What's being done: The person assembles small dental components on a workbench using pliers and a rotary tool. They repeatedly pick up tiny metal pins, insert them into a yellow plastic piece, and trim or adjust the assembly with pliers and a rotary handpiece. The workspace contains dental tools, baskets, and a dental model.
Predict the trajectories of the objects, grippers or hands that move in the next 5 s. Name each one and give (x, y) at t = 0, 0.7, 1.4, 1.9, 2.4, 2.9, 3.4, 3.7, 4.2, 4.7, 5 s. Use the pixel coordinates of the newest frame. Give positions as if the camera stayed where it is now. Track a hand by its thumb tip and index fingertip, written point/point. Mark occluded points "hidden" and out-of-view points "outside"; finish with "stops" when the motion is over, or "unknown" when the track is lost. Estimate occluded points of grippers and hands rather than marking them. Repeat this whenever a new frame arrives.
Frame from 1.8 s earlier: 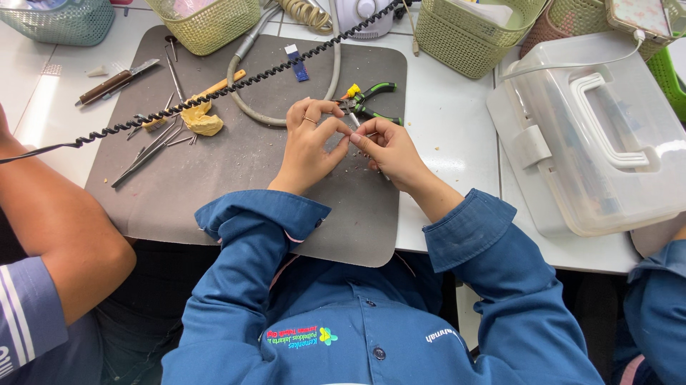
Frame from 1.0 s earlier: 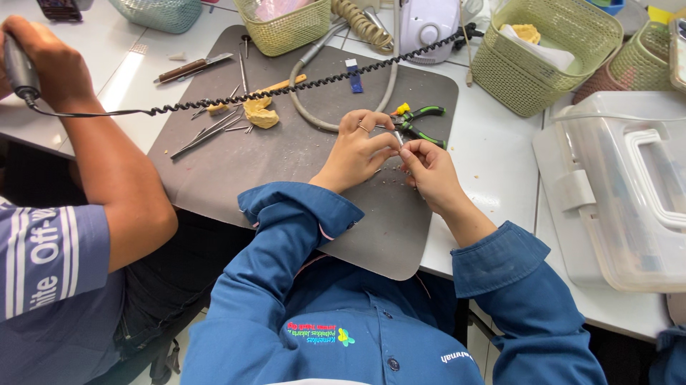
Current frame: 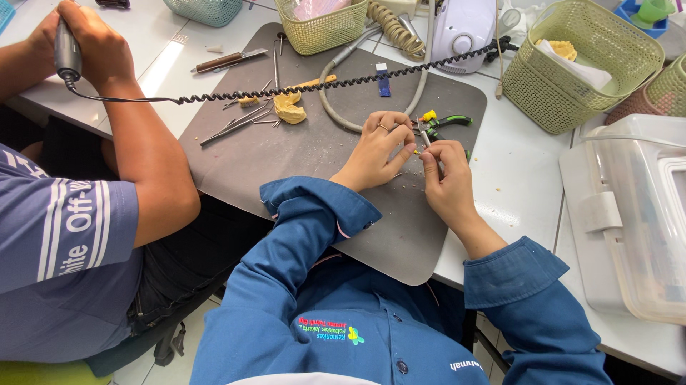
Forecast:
silver craft knife: (430, 148) (434, 151) (417, 177) (415, 176) (415, 173) (413, 176) (412, 173) (413, 173) (414, 173) (411, 172) (409, 169)
left hand: (413, 148)/(408, 143) (408, 153)/(407, 149) (396, 159)/(392, 154) (396, 162)/(393, 157) (394, 161)/(392, 156) (394, 162)/(392, 158) (395, 161)/(393, 158) (395, 161)/(392, 157) (394, 158)/(395, 120) stops
right hand: (423, 154)/(425, 155) (425, 160)/(423, 152) (417, 187)/(414, 170) (417, 190)/(410, 173) (420, 187)/(412, 167) (418, 190)/(412, 173) (419, 190)/(411, 174) (421, 187)/(411, 172) (422, 189)/(410, 170) (419, 188)/(409, 171) (418, 183)/(408, 172)

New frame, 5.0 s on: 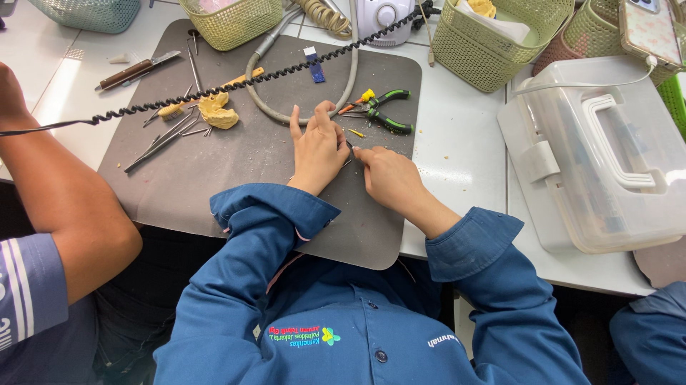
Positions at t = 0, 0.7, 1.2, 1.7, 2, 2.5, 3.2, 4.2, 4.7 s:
silver craft knife: (357, 151) (357, 149) (371, 128) (369, 127) (373, 130) (375, 117) (389, 106) (407, 145) (404, 139)
tiny dental piece: hidden hidden (356, 131) (364, 139) (367, 137) (368, 127) (383, 120) (395, 153) (395, 153)
left hand: (341, 141)/(331, 106) (343, 143)/(332, 109) (350, 134)/(339, 108) (360, 141)/(358, 122) (364, 139)/(366, 117) (368, 127)/(368, 112) (386, 117)/(384, 99) (389, 156)/(389, 151) (396, 150)/(387, 147)
right hand: (368, 163)/(356, 154) (365, 159)/(356, 150) (376, 136)/(362, 130) (364, 139)/(365, 139) (364, 137)/(366, 138) (370, 128)/(368, 127) (387, 120)/(384, 116) (399, 157)/(400, 151) (403, 158)/(406, 150)

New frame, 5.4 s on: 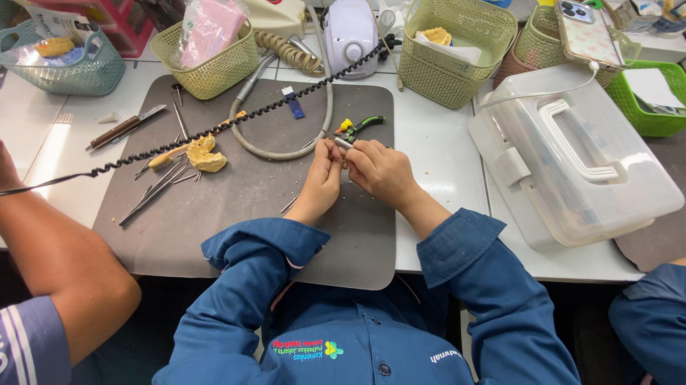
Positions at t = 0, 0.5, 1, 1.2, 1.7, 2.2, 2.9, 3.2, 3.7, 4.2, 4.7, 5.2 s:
silver craft knife: (347, 145) (345, 140) (345, 140) (347, 141) (360, 138) stops
left hand: (344, 154)/(340, 152) (341, 148)/(331, 145) (340, 146)/(331, 146) (343, 147)/(334, 147) (347, 144)/(341, 140) (353, 149)/(343, 137) (355, 153)/(345, 133) (358, 153)/(349, 134) (357, 153)/(346, 135) (357, 152)/(346, 134) (360, 156)/(354, 141) (359, 157)/(359, 152)
right hand: (350, 161)/(351, 152) (348, 157)/(350, 151) (344, 154)/(346, 146) (345, 154)/(348, 146) (358, 161)/(360, 151) (359, 158)/(358, 149) (360, 157)/(364, 148) (362, 156)/(365, 149) (363, 156)/(367, 150) (362, 156)/(364, 149) (362, 157)/(369, 151) (364, 159)/(370, 152)

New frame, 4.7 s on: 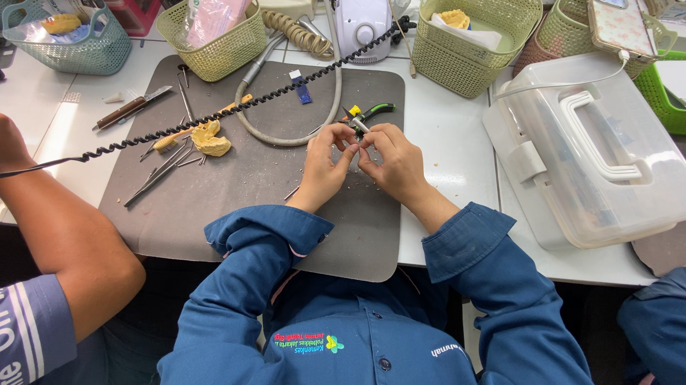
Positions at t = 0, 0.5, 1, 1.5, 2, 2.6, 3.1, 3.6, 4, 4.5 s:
silver craft knife: (363, 127) (362, 128) (360, 135) (350, 137) (383, 126) (368, 140) (372, 144) (366, 154) stops
left hand: (358, 148)/(352, 132) (356, 149)/(357, 144) (353, 150)/(351, 151) (350, 149)/(349, 163) (344, 142)/(342, 156) (354, 143)/(353, 139) (350, 140)/(349, 137) (347, 138)/(349, 132) (349, 143)/(349, 138) (354, 147)/(354, 145)
right hand: (360, 149)/(367, 143) (362, 151)/(368, 144) (359, 152)/(363, 148) (348, 159)/(353, 155) (384, 146)/(388, 144) (383, 157)/(367, 139) (374, 152)/(372, 132) (366, 162)/(363, 141) (366, 167)/(360, 138) (371, 165)/(362, 139)

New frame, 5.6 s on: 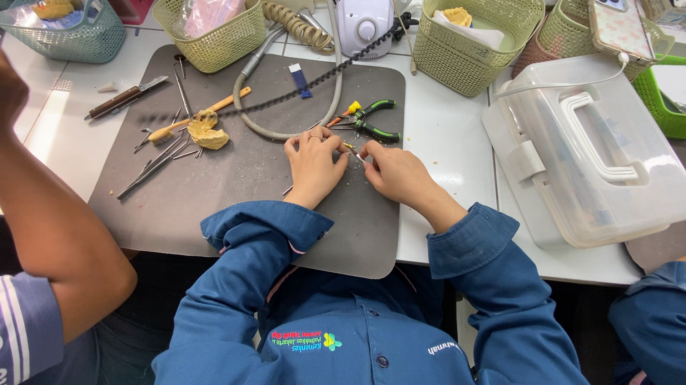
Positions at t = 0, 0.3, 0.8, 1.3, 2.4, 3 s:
left hand: (345, 156)/(341, 154) (345, 155)/(341, 154) (345, 154)/(341, 151) (345, 152)/(340, 149) (342, 149)/(336, 148) (341, 149)/(329, 112)

